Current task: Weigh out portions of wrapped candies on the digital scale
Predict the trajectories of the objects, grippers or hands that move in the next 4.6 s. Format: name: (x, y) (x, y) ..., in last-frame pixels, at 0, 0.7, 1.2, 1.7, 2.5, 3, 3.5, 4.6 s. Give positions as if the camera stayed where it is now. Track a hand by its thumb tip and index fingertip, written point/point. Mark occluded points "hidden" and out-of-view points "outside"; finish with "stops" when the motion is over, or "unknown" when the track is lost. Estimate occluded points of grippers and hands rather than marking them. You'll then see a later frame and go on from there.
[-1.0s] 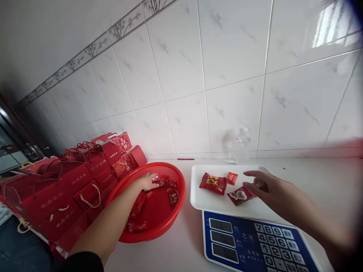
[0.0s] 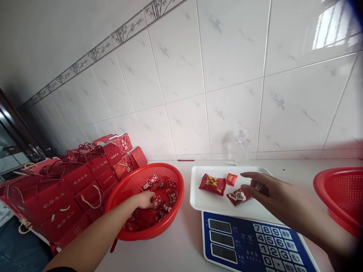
red candy packet with white flowers: hidden (212, 190) hidden hidden (220, 191) stops
red candy packet with dotted white edge: (259, 187) (280, 179) (285, 178) (293, 176) (286, 179) (279, 177) (283, 178) (249, 189)
left hand: (156, 210)/(155, 202) (216, 190)/(214, 188) (253, 200)/(238, 174) (263, 206)/(255, 186) (170, 174)/(165, 167) (148, 212)/(152, 203) (155, 176)/(148, 177) (264, 200)/(258, 188)
right hand: (240, 183)/(241, 178) (263, 174)/(257, 169) (268, 173)/(260, 167) (274, 172)/(265, 166) (263, 176)/(261, 170) (258, 176)/(258, 170) (263, 172)/(259, 168) (249, 170)/(234, 164)

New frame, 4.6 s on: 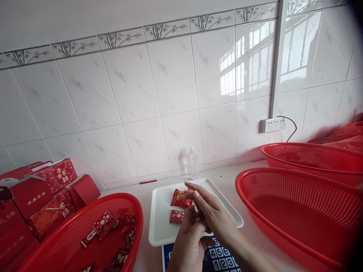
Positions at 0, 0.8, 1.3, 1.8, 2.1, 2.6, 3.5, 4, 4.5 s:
dark red candy packet with white label: hidden (203, 210) (248, 188) (267, 210) (267, 210) (267, 210) (267, 210) (267, 210) hidden
large red candy packet with gold print: (181, 198) (181, 198) (181, 198) (181, 198) (181, 198) (181, 198) (181, 198) (187, 186) (277, 220)
small dark red candy: (196, 214) (196, 214) (196, 214) (192, 212) (224, 191) hidden hidden hidden hidden
red candy packet with dotted white edge: (197, 209) (146, 205) (147, 204) (147, 205) (141, 204) (142, 206) (143, 205) (149, 201) (151, 195)
left hand: (208, 217)/(204, 205) (143, 201)/(151, 190) (144, 200)/(152, 189) (145, 201)/(152, 191) (140, 200)/(147, 190) (139, 201)/(148, 188) (141, 200)/(148, 190) (145, 195)/(152, 185) (151, 192)/(153, 184)
right hand: (194, 190)/(185, 185) (210, 212)/(197, 201) (249, 189)/(241, 182) (197, 216)/(191, 215) (235, 192)/(232, 196) (202, 199)/(190, 187) (206, 195)/(201, 183) (191, 189)/(188, 186) (203, 202)/(198, 191)

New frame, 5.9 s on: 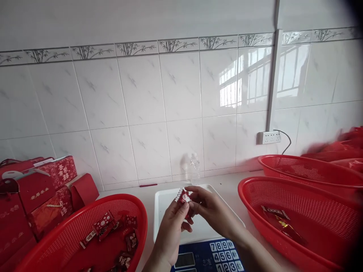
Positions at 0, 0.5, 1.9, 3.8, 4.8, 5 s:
red candy packet with dotted white edge: (182, 196) (199, 204) (200, 198) stops
small red candy: (188, 212) (180, 202) (196, 213) stops
maroon candy packet with white label: hidden hidden hidden hidden (209, 189) (217, 190)
small orange candy with yellow print: hidden hidden hidden hidden (200, 211) (181, 196)
dark candy packet with red ends: hidden hidden hidden hidden (181, 200) (168, 196)
pink-red candy packet with white flowers: hidden hidden hidden hidden (195, 222) (181, 215)
left hand: (187, 201)/(190, 196) (186, 202)/(183, 199) outside/(119, 237) unknown
right hand: (190, 200)/(184, 190) (202, 200)/(197, 196) (198, 201)/(195, 195) (200, 200)/(195, 194) (207, 183)/(201, 186) (209, 187)/(207, 191)

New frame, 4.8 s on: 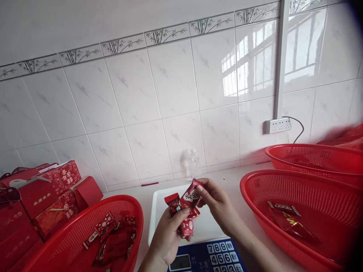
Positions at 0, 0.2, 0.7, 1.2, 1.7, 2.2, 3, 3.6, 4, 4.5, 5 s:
maroon candy packet with white label: (192, 194) (203, 194) (202, 218) stops
small orange candy with yellow print: (193, 213) (173, 198) (176, 203) (188, 211) (203, 201) hidden hidden hidden hidden (201, 205) (201, 205)
dark candy packet with red ends: (173, 202) (159, 199) (163, 202) (176, 208) (170, 203) (180, 210) (202, 193) (195, 198) (193, 198) stops
pink-red candy packet with white flowers: (187, 226) (172, 218) (175, 224) (185, 234) (179, 226) (185, 233) (176, 212) (173, 212) (178, 213) (204, 184) (214, 178)
small red candy with white and gold print: hidden hidden hidden hidden hidden hidden hidden hidden (168, 210) (163, 205) (180, 213)
left hand: (188, 206)/(188, 205) (174, 201)/(172, 203) (175, 203)/(175, 205) (187, 209)/(186, 210) (180, 205)/(181, 205) (190, 211)/(189, 210) (179, 212)/(176, 195) (174, 206)/(171, 193) (176, 205)/(171, 191) (168, 202)/(167, 194) (182, 215)/(186, 210)
right hand: (197, 184)/(193, 187) (203, 187)/(202, 191) (198, 192)/(194, 188) (191, 203)/(190, 208) (208, 198)/(205, 204) (193, 200)/(188, 192) (202, 193)/(198, 192) (197, 206)/(189, 209) (193, 203)/(187, 202) (205, 184)/(205, 176) (214, 179)/(217, 169)

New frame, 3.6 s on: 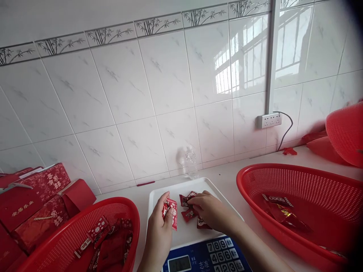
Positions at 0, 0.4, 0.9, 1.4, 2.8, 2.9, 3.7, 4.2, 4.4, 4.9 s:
maroon candy packet with white label: (202, 223) (202, 223) (202, 223) (202, 223) (202, 223) (203, 222) (204, 216) (204, 213) hidden hidden
pink-red candy packet with white flowers: (171, 212) (176, 214) (202, 181) (212, 175) (160, 202) (144, 202) (147, 203) (154, 204) stops
small red candy with white and gold print: hidden (165, 212) (160, 206) (178, 214) (183, 227) (183, 227) (183, 227) (183, 227) (183, 227) (193, 221)
left hand: (171, 206)/(168, 192) (174, 205)/(167, 191) (165, 202)/(164, 194) (180, 215)/(184, 209) (164, 203)/(168, 199) (149, 201)/(154, 197) (150, 201)/(155, 198) (156, 203)/(163, 200) stops
right hand: (195, 204)/(187, 207) (190, 201)/(185, 201) (203, 182)/(202, 174) (213, 176)/(215, 166) (194, 199)/(185, 190) (191, 207)/(183, 195) (191, 221)/(184, 211) (211, 218)/(195, 216) (198, 220)/(185, 215) (201, 219)/(195, 227)

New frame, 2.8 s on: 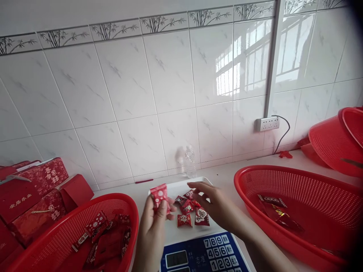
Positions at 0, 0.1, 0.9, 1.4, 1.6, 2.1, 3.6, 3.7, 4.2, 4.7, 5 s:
maroon candy packet with white label: (201, 217) (202, 216) (203, 212) (203, 209) hidden hidden hidden hidden hidden (207, 182) (257, 193)
pink-red candy packet with white flowers: (161, 198) (145, 197) (148, 198) (155, 199) (155, 199) (156, 200) (156, 202) (155, 200) (158, 202) (151, 201) (147, 200)
small red candy with white and gold print: (184, 220) (184, 220) (184, 220) (184, 220) (184, 220) (192, 217) hidden (194, 218) stops
left hand: (165, 199)/(168, 195) (150, 196)/(154, 193) (151, 196)/(156, 194) (158, 199)/(163, 196) (158, 198)/(164, 196) (160, 199)/(165, 197) (161, 200)/(165, 198) (159, 202)/(165, 198) (160, 201)/(167, 199) (153, 201)/(160, 200) (149, 201)/(157, 199)
right hand: (193, 196)/(185, 187) (190, 204)/(182, 193) (190, 217)/(182, 208) (209, 215)/(193, 213) (196, 217)/(184, 212) (199, 215)/(193, 224) unknown

